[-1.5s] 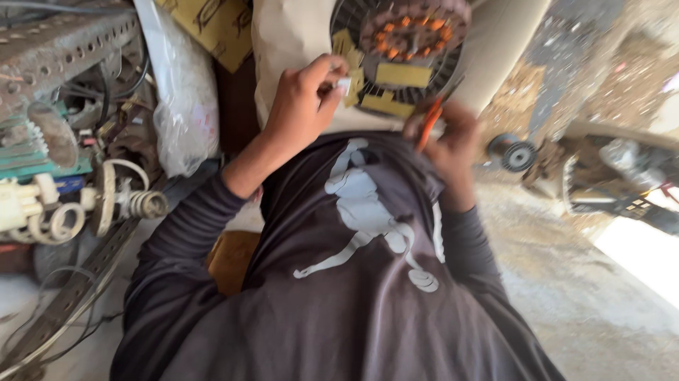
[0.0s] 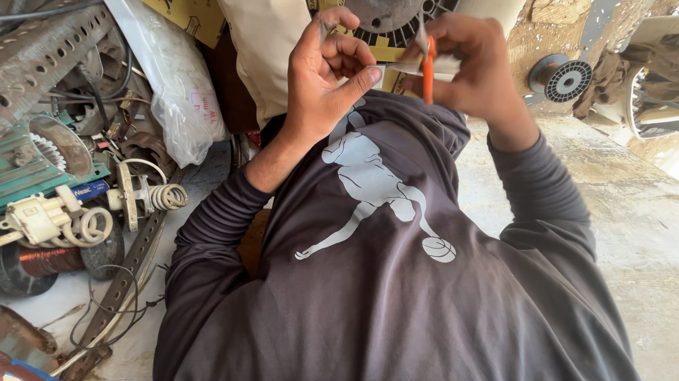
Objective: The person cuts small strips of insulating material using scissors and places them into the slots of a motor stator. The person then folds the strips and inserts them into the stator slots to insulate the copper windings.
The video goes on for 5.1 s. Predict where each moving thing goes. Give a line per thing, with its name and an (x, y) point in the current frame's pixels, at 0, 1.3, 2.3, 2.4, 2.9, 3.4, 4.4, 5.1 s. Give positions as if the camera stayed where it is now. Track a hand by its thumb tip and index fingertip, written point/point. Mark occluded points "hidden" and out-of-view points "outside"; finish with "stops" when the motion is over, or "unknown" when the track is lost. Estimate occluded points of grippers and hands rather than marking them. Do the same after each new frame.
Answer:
orange-handled scissors: (428, 58) (402, 105) (513, 54) (452, 85) (382, 105) (382, 103) (383, 104) (377, 108)
small piece of insulating paper: (379, 70) (380, 75) (365, 52) (361, 50) (356, 56) (357, 57) (355, 57) (355, 74)
yellow printed insulating strip: (405, 68) hidden (410, 41) (407, 37) (404, 38) (404, 38) (402, 37) (396, 53)
left hand: (378, 70)/(356, 27) (383, 78)/(359, 37) (358, 51)/(324, 25) (354, 46)/(319, 24) (351, 54)/(307, 38) (350, 54)/(307, 41) (348, 54)/(308, 42) (349, 71)/(311, 56)
right hand: (405, 80)/(419, 49) (372, 93)/(398, 75) (491, 85)/(490, 53) (433, 121)/(427, 101) (370, 148)/(366, 123) (371, 148)/(364, 121) (371, 148)/(371, 126) (368, 148)/(365, 133)

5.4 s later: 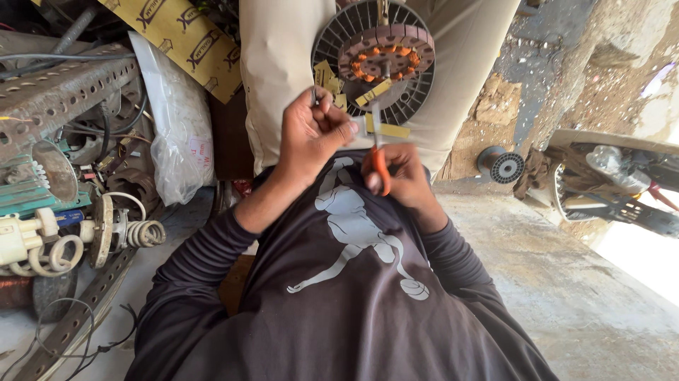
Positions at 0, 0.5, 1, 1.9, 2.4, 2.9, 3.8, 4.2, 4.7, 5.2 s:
orange-handled scissors: (378, 151) (387, 112) (366, 109) (497, 44) hidden hidden hidden hidden hidden hidden
small piece of insulating paper: (358, 126) (325, 88) (326, 87) (318, 63) (303, 58) (308, 59) (378, 110) (292, 48) (405, 138) hidden
left hand: (352, 120)/(328, 111) (324, 93)/(329, 68) (323, 88)/(326, 70) (322, 57)/(317, 42) (307, 60)/(299, 41) (304, 59)/(292, 49) (373, 118)/(372, 113) (301, 50)/(294, 47) unknown
right hand: (370, 178)/(374, 173) (393, 113)/(400, 93) (385, 110)/(378, 91) (509, 58)/(530, 13) unknown

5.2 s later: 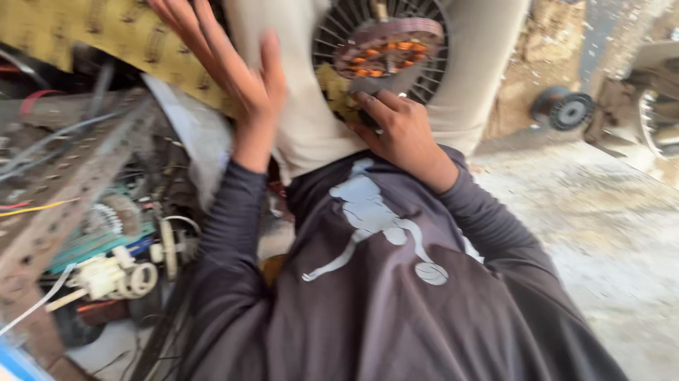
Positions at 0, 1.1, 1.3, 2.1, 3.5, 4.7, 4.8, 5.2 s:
small piece of insulating paper: hidden (382, 145) (386, 143) (404, 168) (400, 178) (391, 165) stops
left hand: (269, 43)/(197, 15) (378, 143)/(374, 145) (382, 148)/(379, 146) (404, 172)/(398, 166) (399, 180)/(397, 177) (391, 163)/(386, 162) (391, 162)/(385, 161) (389, 157)/(383, 158)
right hand: (360, 124)/(359, 97) (388, 143)/(391, 139) (394, 146)/(396, 144) (410, 170)/(407, 166) (402, 176)/(403, 178) (393, 165)/(387, 164) (392, 162)/(386, 161) (397, 160)/(388, 156)

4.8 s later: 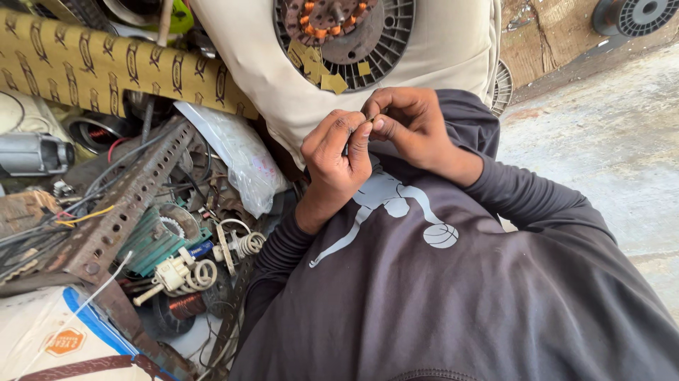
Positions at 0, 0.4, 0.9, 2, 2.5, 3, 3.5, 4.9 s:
small piece of insulating paper: (370, 120) (370, 119) (371, 118) (357, 112) (353, 117) (365, 121) (367, 122) (360, 105)
left hand: (366, 119)/(361, 120) (364, 115)/(359, 118) (369, 116)/(364, 116) (357, 118)/(350, 114) (352, 120)/(350, 131) (358, 118)/(360, 127) (364, 117)/(360, 120) (351, 101)/(351, 112)
right hand: (374, 122)/(371, 122) (381, 118)/(373, 117) (372, 119)/(372, 119) (366, 104)/(368, 102) (363, 112)/(363, 112) (374, 117)/(371, 115) (370, 123)/(372, 119) (362, 110)/(365, 107)

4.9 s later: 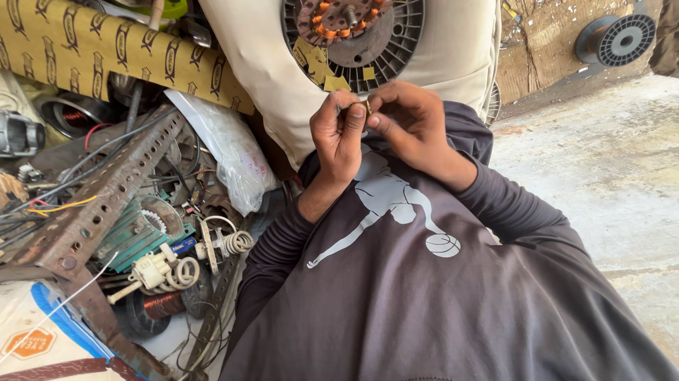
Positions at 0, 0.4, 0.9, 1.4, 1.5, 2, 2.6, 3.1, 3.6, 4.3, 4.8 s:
small piece of insulating paper: (368, 108) (371, 107) (371, 106) (372, 105) (366, 109) (342, 98) hidden hidden hidden hidden hidden
motor stator with copper windings: (345, 14) (345, 14) (345, 14) (345, 14) (345, 14) (345, 14) outside outside outside outside outside
left hand: (360, 103)/(358, 114) (369, 116)/(354, 109) (362, 109)/(361, 103) (367, 116)/(359, 117) (364, 116)/(357, 118) (338, 100)/(331, 107) outside outside (347, 5)/outside outside outside
right hand: (370, 113)/(373, 111) (376, 108)/(377, 104) (378, 112)/(381, 105) (384, 103)/(387, 105) (382, 105)/(384, 109) (353, 112)/(347, 98) (356, 10)/outside outside outside outside (356, 8)/outside

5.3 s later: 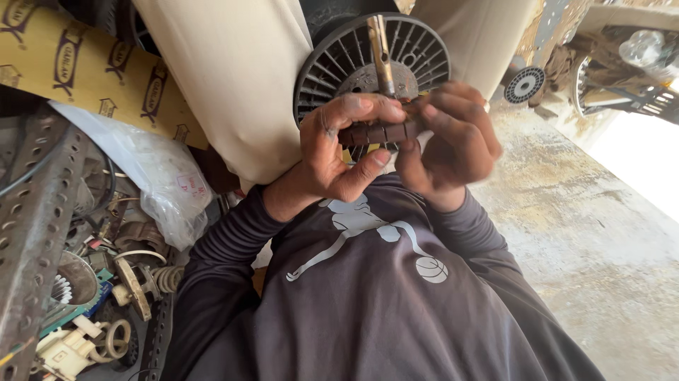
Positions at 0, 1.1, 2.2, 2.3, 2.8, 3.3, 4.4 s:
small piece of insulating paper: hidden (357, 193) (393, 215) (398, 219) (400, 241) (416, 267) (398, 253)
motor stator with copper windings: (393, 125) (402, 205) stops
left hand: (387, 149)/(368, 99) (348, 209)/(337, 203) (394, 226)/(386, 222) (396, 230)/(390, 226) (405, 247)/(399, 239) (418, 273)/(415, 270) (400, 254)/(392, 254)
right hand: (407, 126)/(427, 103) (367, 182)/(367, 177) (400, 211)/(399, 205) (407, 214)/(402, 207) (412, 234)/(403, 227) (421, 264)/(412, 254) (410, 253)/(400, 247)

